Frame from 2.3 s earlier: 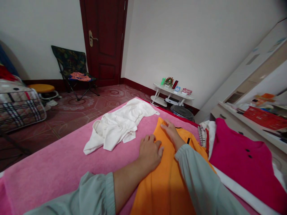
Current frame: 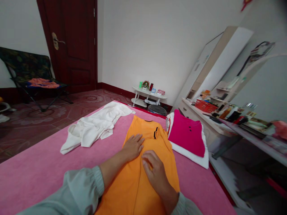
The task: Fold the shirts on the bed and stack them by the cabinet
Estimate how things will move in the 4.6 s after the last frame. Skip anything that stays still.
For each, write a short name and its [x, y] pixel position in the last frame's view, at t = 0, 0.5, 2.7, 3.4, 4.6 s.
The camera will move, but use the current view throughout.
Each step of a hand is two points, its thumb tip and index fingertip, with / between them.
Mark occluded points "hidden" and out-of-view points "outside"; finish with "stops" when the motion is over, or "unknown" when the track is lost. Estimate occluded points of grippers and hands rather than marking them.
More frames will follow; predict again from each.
orange shirt with black trim: [144, 160] [144, 159] [141, 164] [137, 160] [136, 157]
left hand: [143, 146]/[145, 139] [143, 146]/[145, 139] [140, 145]/[144, 135] [135, 139]/[139, 127] [132, 121]/[133, 122]
right hand: [146, 162]/[143, 161] [165, 139]/[166, 134] [171, 183]/[174, 181] [136, 206]/[128, 195] [130, 192]/[127, 179]

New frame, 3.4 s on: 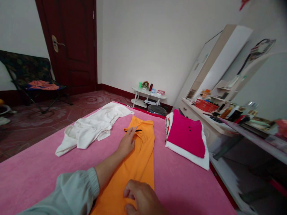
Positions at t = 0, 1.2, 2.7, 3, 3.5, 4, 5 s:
orange shirt with black trim: [135, 161] [134, 158] [140, 154] [137, 156] [137, 155] [135, 156] [132, 154]
left hand: [133, 140]/[137, 128] [130, 121]/[131, 122] [152, 125]/[155, 122] [156, 145]/[157, 137] [156, 154]/[163, 147] [149, 150]/[153, 143] [126, 126]/[125, 122]
right hand: [131, 210]/[124, 198] [125, 195]/[123, 181] [120, 191]/[122, 181] [121, 193]/[123, 182] [124, 191]/[123, 182] [128, 189]/[122, 182] [132, 129]/[135, 127]

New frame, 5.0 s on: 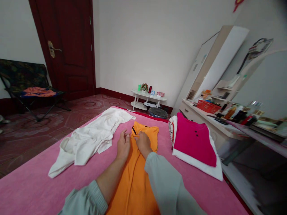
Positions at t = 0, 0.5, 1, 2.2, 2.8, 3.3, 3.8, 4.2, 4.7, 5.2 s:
orange shirt with black trim: [137, 167] [149, 168] [150, 171] [149, 170] [144, 170] [147, 167] [146, 166] [145, 166] [146, 170] [152, 170]
left hand: [128, 135]/[128, 130] [144, 147]/[150, 145] [148, 150]/[148, 149] [142, 147]/[145, 141] [136, 140]/[139, 136] [139, 143]/[142, 140] [142, 144]/[143, 145] [142, 145]/[143, 144] stops
right hand: [135, 137]/[138, 135] [179, 132]/[177, 131] [184, 134]/[190, 130] [159, 138]/[160, 141] [142, 138]/[140, 138] [147, 130]/[146, 131] [144, 129]/[143, 126] [141, 127]/[141, 125] [139, 136]/[140, 130] [178, 139]/[185, 134]

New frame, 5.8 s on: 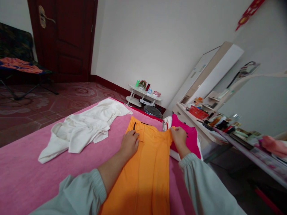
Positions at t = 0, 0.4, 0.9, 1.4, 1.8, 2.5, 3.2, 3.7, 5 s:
orange shirt with black trim: [144, 162] [136, 171] [138, 174] [137, 167] [138, 168] [134, 163] [135, 158] stops
left hand: [137, 140]/[139, 136] [138, 139]/[140, 133] [137, 141]/[143, 134] [138, 139]/[141, 137] [143, 131]/[138, 138] [140, 132]/[140, 128] [136, 134]/[140, 125] [134, 132]/[135, 123] [137, 131]/[137, 129]
right hand: [171, 128]/[172, 129] [156, 157]/[157, 157] [172, 212]/outside outside outside [138, 204]/[136, 202] [146, 123]/[144, 122] unknown

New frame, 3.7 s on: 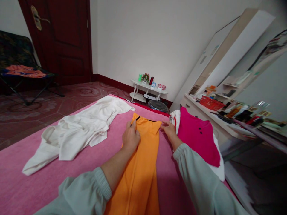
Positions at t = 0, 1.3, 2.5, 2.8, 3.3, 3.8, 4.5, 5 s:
orange shirt with black trim: [140, 161] [139, 161] [136, 168] [134, 179] [137, 190] [144, 198] [149, 197] [144, 189]
left hand: [136, 131]/[137, 121] [140, 130]/[139, 127] [139, 135]/[142, 133] [139, 134]/[140, 130] [128, 184]/[128, 180] [152, 190]/[145, 178] unknown

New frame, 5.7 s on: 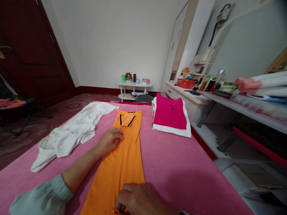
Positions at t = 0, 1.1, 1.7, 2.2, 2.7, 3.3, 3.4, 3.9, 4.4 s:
orange shirt with black trim: [122, 152] [123, 150] [120, 152] [120, 153] [126, 142] [126, 105] [125, 94] [122, 137] [125, 136]
left hand: [117, 138]/[123, 139] [124, 116]/[127, 113] [96, 185]/[104, 184] [101, 152]/[105, 153] [114, 129]/[111, 125] [119, 97]/[112, 86] [114, 95]/[105, 77] [101, 159]/[111, 154] [126, 128]/[128, 122]

